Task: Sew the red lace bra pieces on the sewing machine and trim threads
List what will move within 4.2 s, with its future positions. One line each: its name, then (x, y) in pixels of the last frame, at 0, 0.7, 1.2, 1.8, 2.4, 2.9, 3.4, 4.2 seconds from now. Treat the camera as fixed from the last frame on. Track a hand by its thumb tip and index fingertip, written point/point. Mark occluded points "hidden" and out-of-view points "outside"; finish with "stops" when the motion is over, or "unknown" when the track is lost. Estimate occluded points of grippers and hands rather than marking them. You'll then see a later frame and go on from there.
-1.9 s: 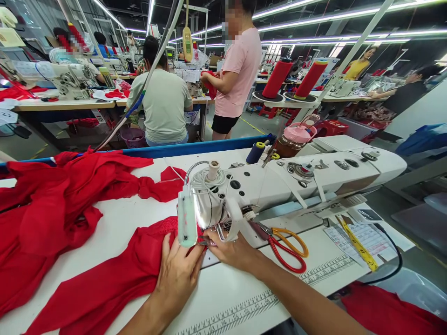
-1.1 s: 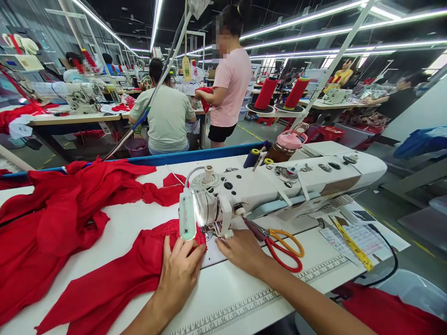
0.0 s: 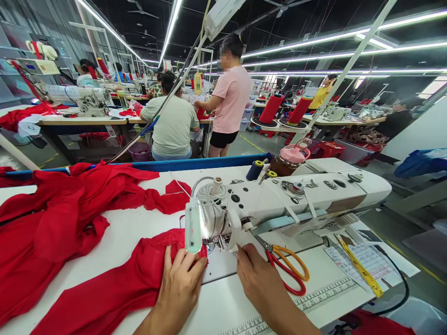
pink thread snips: (237, 251) (223, 256) (217, 258) (216, 258) (214, 258) (214, 256) stops
right hand: (247, 256)/(234, 244) (236, 258)/(230, 260) (218, 260)/(222, 263) (217, 260)/(221, 259) (221, 261)/(218, 253) (228, 265)/(219, 251) (227, 265)/(219, 257) (228, 262)/(216, 249)

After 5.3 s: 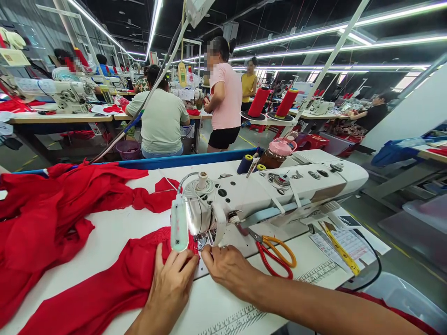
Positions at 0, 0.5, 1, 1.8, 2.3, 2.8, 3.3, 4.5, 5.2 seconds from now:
pink thread snips: (203, 251) (226, 246) (235, 252) hidden hidden hidden hidden hidden hidden
right hand: (215, 256)/(207, 249) (224, 246)/(227, 241) (247, 231)/(243, 232) (219, 263)/(207, 252) (220, 262)/(208, 251) (217, 257)/(207, 250) (203, 249)/(198, 249) (202, 247)/(200, 246) (233, 237)/(231, 234)

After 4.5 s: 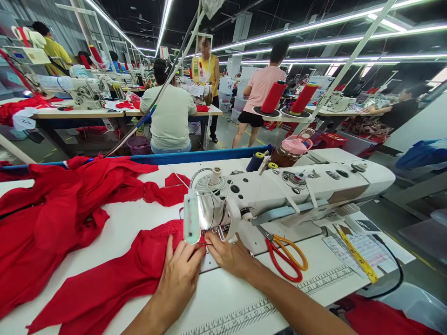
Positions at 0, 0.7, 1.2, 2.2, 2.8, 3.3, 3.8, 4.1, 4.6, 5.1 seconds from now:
pink thread snips: hidden hidden hidden (218, 250) (216, 249) (212, 244) (209, 244) (209, 244) (212, 240) hidden
left hand: (194, 256)/(207, 252) (195, 256)/(207, 250) (195, 256)/(207, 250) (195, 257)/(208, 246) (195, 256)/(208, 246) (194, 257)/(207, 249) (194, 256)/(207, 251) (193, 256)/(207, 250) (195, 256)/(207, 252) (200, 254)/(207, 242)
right hand: (210, 242)/(208, 241) (242, 235)/(240, 231) (251, 241)/(237, 234) (215, 247)/(219, 258) (212, 245)/(216, 254) (211, 245)/(210, 240) (209, 244)/(204, 237) (212, 243)/(205, 236) (220, 241)/(209, 240) (223, 242)/(206, 238)

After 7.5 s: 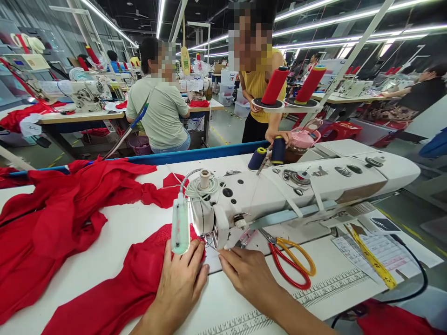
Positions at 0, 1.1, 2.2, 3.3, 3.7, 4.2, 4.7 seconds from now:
red lace bra: (141, 274) (141, 270) (141, 270) (142, 271) (142, 269) (143, 268) (128, 286)
scissors with red and yellow handles: (286, 256) (286, 256) (286, 256) (286, 256) (286, 256) (286, 256) (287, 272)
left hand: (205, 261)/(207, 248) (202, 258)/(205, 249) (204, 258)/(206, 247) (204, 261)/(207, 249) (204, 261)/(209, 251) (202, 256)/(207, 245) (188, 277)/(194, 261)
right hand: (225, 253)/(220, 259) (228, 261)/(219, 255) (228, 257)/(227, 268) (227, 256)/(226, 265) (228, 258)/(225, 264) (235, 259)/(222, 256) (271, 229)/(265, 232)

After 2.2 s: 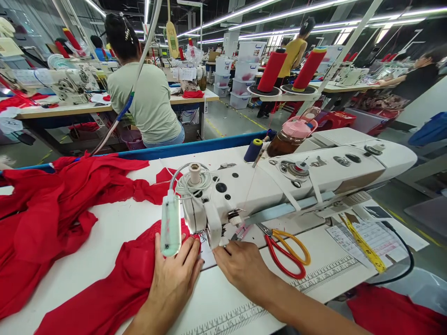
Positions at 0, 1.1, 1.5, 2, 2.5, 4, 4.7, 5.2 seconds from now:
red lace bra: (133, 270) (134, 271) (134, 270) (135, 268) (120, 287) (169, 310) (164, 314) (156, 311)
scissors with red and yellow handles: (281, 248) (281, 248) (281, 248) (281, 248) (284, 266) (231, 299) (224, 304) (259, 272)
left hand: (199, 254)/(201, 242) (200, 257)/(202, 245) (199, 257)/(204, 247) (197, 252)/(202, 240) (184, 273)/(189, 256) (183, 268)/(174, 251) (179, 274)/(171, 255) (164, 262)/(158, 275)
right hand: (224, 251)/(223, 263) (222, 251)/(222, 260) (224, 252)/(221, 259) (231, 254)/(218, 251) (267, 221)/(261, 224) (225, 310)/(232, 286) (220, 307)/(240, 300) unknown

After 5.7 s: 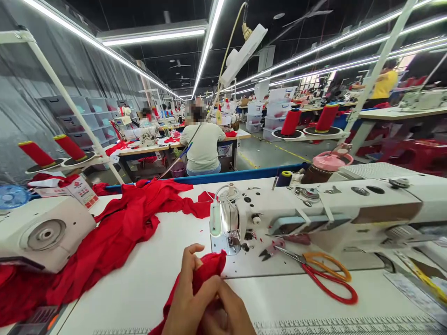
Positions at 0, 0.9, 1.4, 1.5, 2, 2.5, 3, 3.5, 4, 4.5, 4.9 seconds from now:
red lace bra: (205, 276) (218, 319) outside (227, 309) (225, 298) (225, 290) (228, 283) (226, 284) (224, 282) (226, 285) (225, 286)
left hand: (216, 277)/(207, 253) (206, 307)/(208, 278) (177, 279)/(171, 288) (178, 271)/(177, 263) (162, 308)/(188, 284) (164, 311)/(183, 290) (223, 273)/(219, 278) (219, 280)/(223, 285) (214, 275)/(214, 269) (221, 295)/(224, 271) (216, 293)/(224, 272)

